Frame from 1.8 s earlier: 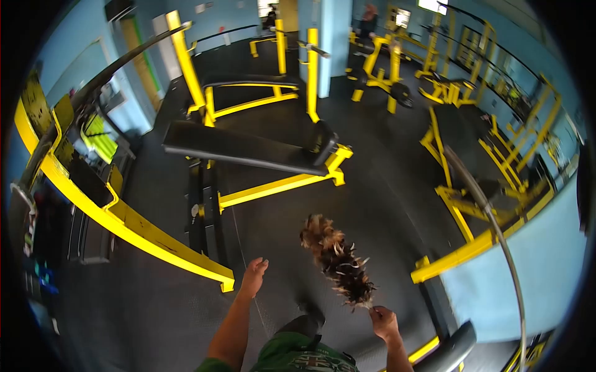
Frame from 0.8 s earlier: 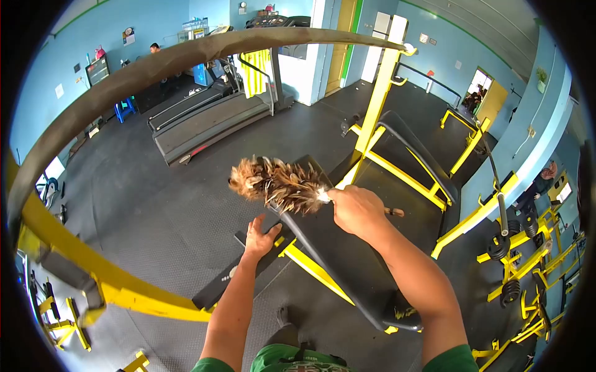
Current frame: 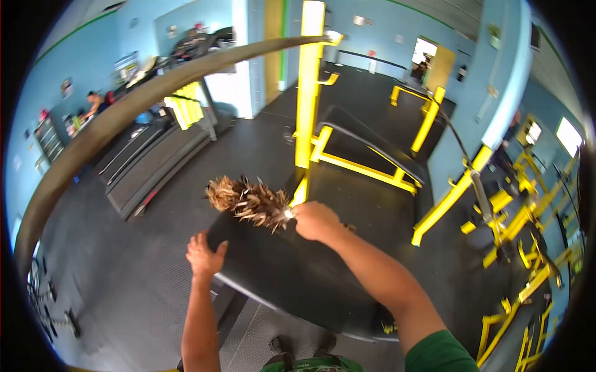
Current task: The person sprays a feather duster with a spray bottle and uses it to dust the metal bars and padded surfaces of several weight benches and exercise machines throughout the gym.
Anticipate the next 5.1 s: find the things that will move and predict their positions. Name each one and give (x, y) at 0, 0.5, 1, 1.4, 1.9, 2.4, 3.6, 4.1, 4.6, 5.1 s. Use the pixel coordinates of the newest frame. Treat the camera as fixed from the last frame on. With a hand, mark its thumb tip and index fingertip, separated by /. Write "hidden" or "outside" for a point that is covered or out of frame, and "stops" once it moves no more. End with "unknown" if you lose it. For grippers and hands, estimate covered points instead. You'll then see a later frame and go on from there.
brown feather duster: (256, 204) (338, 257) (363, 271) (371, 275) (404, 280) (409, 291) (442, 304) (413, 364) (405, 354) (412, 358)
left hand: (224, 246)/(205, 232) (289, 261)/(282, 238) (324, 290)/(322, 272) (345, 302)/(344, 286) (361, 302)/(359, 287) (389, 302)/(384, 292) (420, 297)/(412, 294) (418, 350)/(422, 347) (376, 354)/(379, 345) (361, 360)/(358, 351)
right hand: (302, 221)/(301, 221) (359, 271)/(356, 271) (387, 289)/(385, 288) (402, 284)/(400, 284) (418, 279)/(417, 280) (431, 297)/(428, 298) (449, 311)/(447, 311) outside outside outside

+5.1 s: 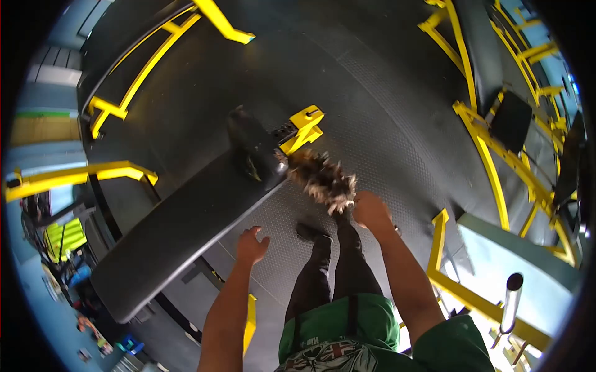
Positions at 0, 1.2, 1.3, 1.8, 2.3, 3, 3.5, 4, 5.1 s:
brown feather duster: (323, 179) (199, 267) (176, 289) (135, 335) (107, 338) (90, 282) (137, 307) (137, 243) (188, 210)
left hand: (268, 240)/(258, 229) (224, 276)/(217, 277) (214, 283)/(208, 285) (169, 302)/(165, 306) (156, 316)/(152, 323) (137, 305)/(136, 314) (135, 314)/(138, 305) (147, 311)/(150, 303) (159, 279)/(164, 273)
right hand: (359, 207)/(356, 203) (206, 236)/(206, 234) (179, 258)/(178, 258) (124, 318)/(125, 316) (95, 321)/(95, 318) (109, 271)/(107, 270) (159, 282)/(155, 282) (190, 271)/(188, 267) (234, 247)/(234, 244)

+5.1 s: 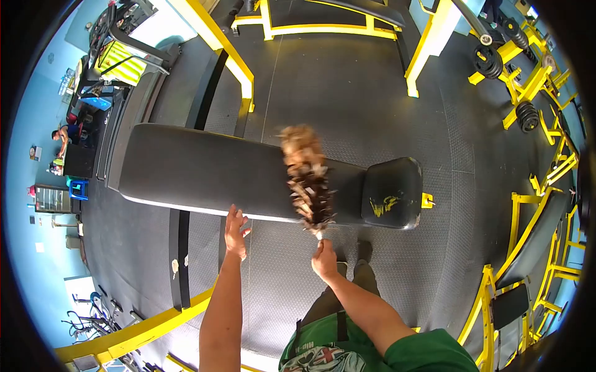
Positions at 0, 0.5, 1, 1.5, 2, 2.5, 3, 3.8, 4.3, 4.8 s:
brown feather duster: (308, 182) (348, 196) (349, 207) (405, 245) (390, 215) (431, 177) (436, 207) (432, 223) (422, 217) (398, 215)
left hand: (236, 212)/(233, 206) (275, 206)/(266, 199) (307, 207)/(296, 203) (330, 210)/(321, 208) (338, 214)/(331, 210) (375, 207)/(366, 204) (402, 201)/(390, 185) (426, 221)/(424, 200) (438, 202)/(441, 189) (430, 216)/(434, 204)
right hand: (320, 244)/(321, 242) (338, 253)/(340, 250) (346, 263)/(346, 261) (442, 260)/(442, 261) (446, 216)/(447, 214) (481, 223)/(477, 215) (463, 268)/(461, 264) (425, 283)/(423, 281) (416, 263)/(410, 261) (391, 251)/(386, 252)

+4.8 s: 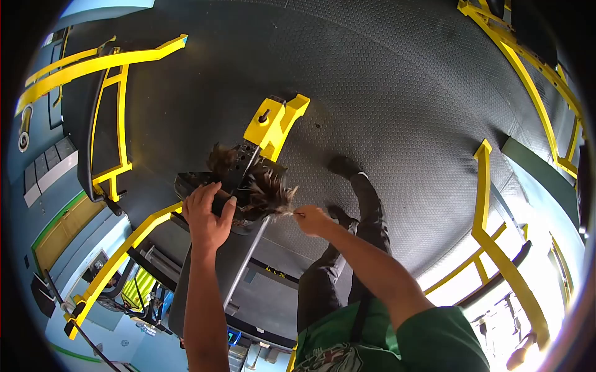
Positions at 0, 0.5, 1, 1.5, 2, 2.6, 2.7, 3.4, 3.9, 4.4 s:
brown feather duster: (258, 186) (285, 188) (302, 171) (301, 187) (292, 167) (449, 306) (452, 338) (495, 335) (496, 334) (494, 312)
left hand: (231, 203)/(218, 186) (254, 222)/(239, 203) (244, 241)/(231, 218) (247, 240)/(240, 219) (238, 250)/(227, 229) (408, 320)/(421, 299) (466, 344)/(476, 312) unknown
right hand: (298, 217)/(299, 219) (346, 243)/(343, 237) (333, 241)/(333, 231) (295, 223)/(296, 222) (302, 223)/(305, 215) (401, 340)/(404, 337) (403, 366)/(407, 363) (451, 349)/(456, 350) (451, 351)/(453, 351) (452, 339)/(453, 338)

